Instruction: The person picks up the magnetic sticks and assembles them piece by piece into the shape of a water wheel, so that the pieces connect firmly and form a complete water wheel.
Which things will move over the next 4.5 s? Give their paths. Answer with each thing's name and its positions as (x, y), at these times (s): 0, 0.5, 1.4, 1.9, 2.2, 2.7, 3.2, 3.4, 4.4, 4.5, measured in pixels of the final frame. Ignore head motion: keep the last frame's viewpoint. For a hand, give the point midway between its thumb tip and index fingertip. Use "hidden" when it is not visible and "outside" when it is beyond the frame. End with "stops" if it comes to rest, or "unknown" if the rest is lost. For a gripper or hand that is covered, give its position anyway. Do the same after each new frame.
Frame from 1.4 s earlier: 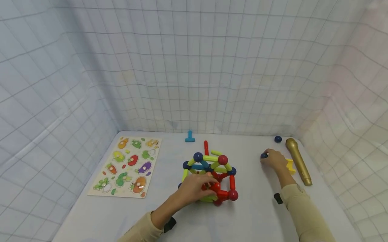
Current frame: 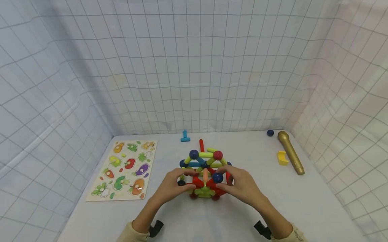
dark blue magnetic ball: (270, 133) (270, 133) (270, 133) (268, 132) (268, 133) (251, 130) (199, 168) (192, 181) stops
left hand: (190, 180) (177, 184) (178, 184) (178, 186) (179, 188) (180, 188) (179, 187) (179, 187) (177, 187) (174, 182)

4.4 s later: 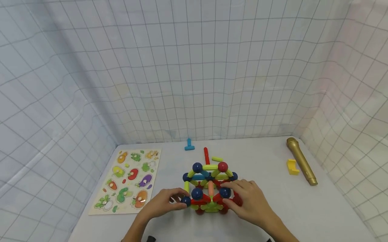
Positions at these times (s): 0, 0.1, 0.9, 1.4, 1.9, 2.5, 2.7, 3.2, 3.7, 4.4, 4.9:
red magnetic stick: (207, 160) (207, 160) (208, 161) (202, 162) (180, 167) (194, 178) (195, 182) (197, 180) stops
red magnetic stick: (206, 151) (206, 151) (206, 151) (206, 151) (206, 151) (206, 151) (206, 151) (206, 151) (206, 151) (186, 152) (173, 193)
left hand: (181, 199) (178, 194) (201, 161) (195, 165) (175, 161) (188, 170) (189, 169) (190, 167) (182, 151) (183, 155) (174, 194)

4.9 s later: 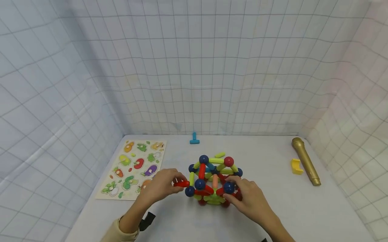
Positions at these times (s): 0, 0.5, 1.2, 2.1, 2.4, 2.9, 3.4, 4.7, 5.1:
red magnetic stick: (181, 184) (192, 187) stops
lime green magnetic stick: (219, 155) (219, 155) (219, 155) (241, 147) (248, 144) (216, 183) (213, 186) stops
left hand: (179, 185) (188, 188) (192, 188) (196, 182) (198, 182) (199, 183) (193, 178) (186, 141) (189, 146)
right hand: (219, 188) (219, 187) (228, 157) (225, 158) (239, 148) (210, 184) (208, 187) (222, 189) (223, 189)

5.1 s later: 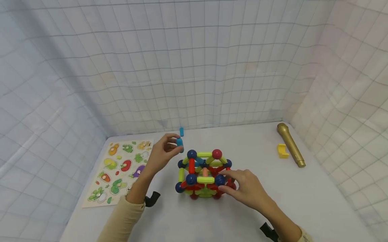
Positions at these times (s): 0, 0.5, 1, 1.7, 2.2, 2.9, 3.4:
dark blue magnetic ball: (220, 180) (220, 180) (220, 180) (220, 180) (218, 176) (210, 177) (210, 177)
dark blue magnetic ball: (191, 179) (191, 179) (191, 179) (191, 179) (190, 181) (182, 181) (182, 181)
red magnetic stick: (192, 167) (192, 167) (192, 167) (192, 167) (188, 169) (181, 168) (181, 168)
red magnetic stick: (184, 184) (184, 184) (184, 184) (184, 184) (184, 188) (176, 188) (176, 188)
lime green magnetic stick: (206, 179) (206, 179) (206, 179) (206, 179) (204, 179) (196, 179) (196, 179)
light blue magnetic stick: (180, 145) (203, 159) (218, 169) (219, 165) (214, 163) (207, 164) (208, 164)
multicolored magnetic water wheel assembly: (205, 175) (205, 175) (205, 175) (205, 175) (202, 175) (195, 175) (196, 175)
left hand: (175, 142) (197, 153) (212, 157) (194, 145) (184, 156) (178, 156) (177, 156)
right hand: (213, 182) (213, 182) (216, 182) (216, 181) (213, 179) (208, 181) (213, 152)

